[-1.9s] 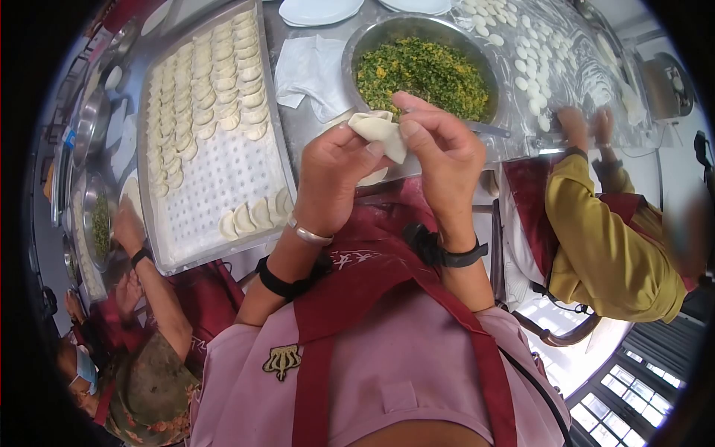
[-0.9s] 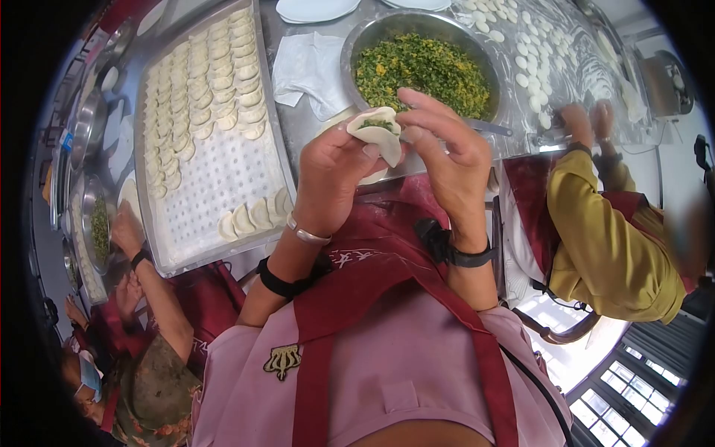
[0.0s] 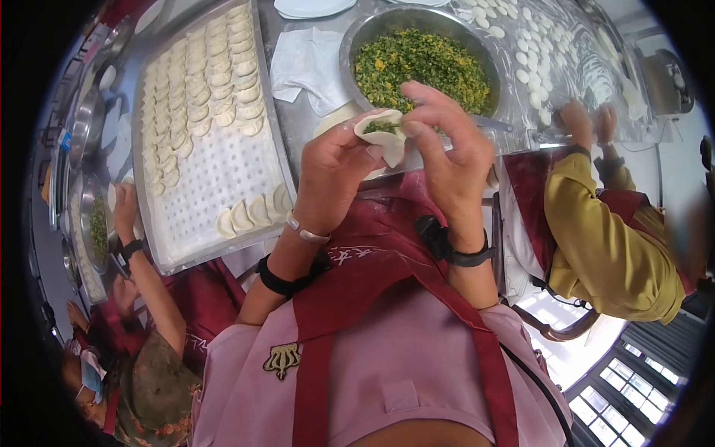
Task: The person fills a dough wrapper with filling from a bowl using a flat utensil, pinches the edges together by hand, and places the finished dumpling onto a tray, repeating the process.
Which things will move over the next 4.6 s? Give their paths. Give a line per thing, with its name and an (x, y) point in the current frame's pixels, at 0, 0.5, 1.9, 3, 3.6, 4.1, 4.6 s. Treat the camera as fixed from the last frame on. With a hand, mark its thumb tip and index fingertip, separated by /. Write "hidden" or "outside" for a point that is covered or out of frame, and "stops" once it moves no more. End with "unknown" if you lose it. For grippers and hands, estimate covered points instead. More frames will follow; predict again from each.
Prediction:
filled dough dumpling: (383, 133) (372, 128) (366, 123) (373, 173) (351, 191) (340, 179) (343, 195)
left hand: (380, 146)/(385, 113) (376, 143)/(378, 115) (369, 135)/(369, 102) (375, 182)/(385, 148) (363, 198)/(369, 157) (344, 191)/(348, 154) (347, 197)/(355, 165)
right hand: (412, 127)/(411, 119) (397, 135)/(393, 118) (381, 132)/(385, 115) (380, 178)/(377, 157) (364, 192)/(357, 175) (341, 191)/(332, 165) (340, 198)/(336, 184)

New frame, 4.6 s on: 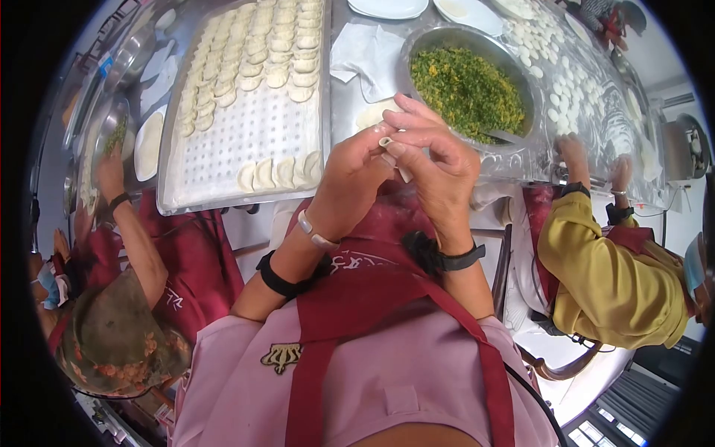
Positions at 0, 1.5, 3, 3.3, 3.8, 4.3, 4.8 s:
filled dough dumpling: (392, 153) (403, 155) (395, 150) (392, 157) (390, 159) (382, 171) (379, 183)
left hand: (395, 155)/(406, 133) (396, 163)/(405, 137) (370, 132)/(400, 122) (375, 139)/(405, 124) (370, 136)/(404, 127) (357, 134)/(399, 139) (366, 133)/(401, 150)
right hand: (390, 152)/(391, 136) (384, 161)/(384, 135) (401, 153)/(407, 123) (402, 149)/(402, 137) (403, 153)/(400, 140) (392, 165)/(383, 154) (383, 180)/(376, 169)

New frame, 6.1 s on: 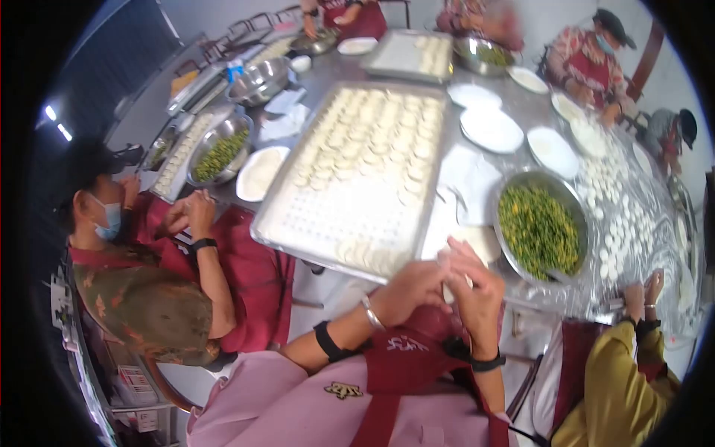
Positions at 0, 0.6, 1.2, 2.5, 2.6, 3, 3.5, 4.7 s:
filled dough dumpling: (446, 291) (448, 300) (444, 297) (444, 292) (442, 294) (468, 300) (474, 298) (467, 281)
left hand: (446, 263)/(453, 284) (447, 267)/(456, 291) (439, 263)/(457, 281) (448, 272)/(464, 270) (449, 274)/(465, 269) (464, 272)/(486, 273) (474, 270)/(492, 268) (462, 254)/(483, 268)
right hand: (448, 270)/(444, 260) (446, 279)/(442, 267) (442, 279)/(439, 264) (445, 283)/(449, 262) (450, 284)/(452, 265) (467, 292)/(473, 272) (472, 294)/(484, 271) (460, 287)/(467, 264)

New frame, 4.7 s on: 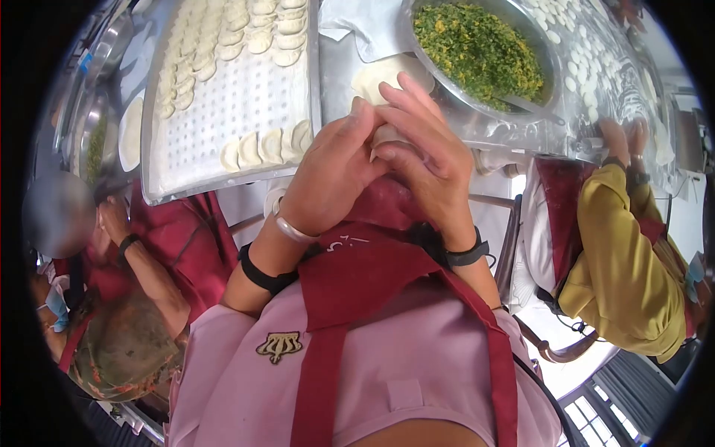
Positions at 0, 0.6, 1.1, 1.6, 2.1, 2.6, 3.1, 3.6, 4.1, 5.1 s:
filled dough dumpling: (382, 141) (252, 123) (199, 159) (212, 158) stops
round flat dough wrapper: hidden hidden hidden hidden (392, 107) (392, 107) (393, 108) (400, 142) (409, 156) (406, 158)
flat metal filling spatula: (533, 108) (533, 108) (533, 108) (533, 108) (533, 108) (533, 108) (533, 108) (533, 108) (533, 108) (507, 82)
left hand: (358, 100)/(407, 111) (258, 117)/(262, 90) (201, 153)/(202, 146) (211, 154)/(208, 151) (202, 153)/(193, 142) (277, 146)/(283, 125) (354, 165)/(364, 158) (338, 115)/(373, 120) (395, 116)/(427, 132) (404, 162)/(414, 157)
right hand: (381, 150)/(378, 111) (429, 130)/(421, 113) (419, 138)/(412, 125) (419, 140)/(411, 129) (410, 129)/(418, 106) (404, 113)/(410, 98) (407, 100)/(410, 94) (420, 116)/(421, 109) (560, 135)/(576, 132) (526, 77)/(520, 77)

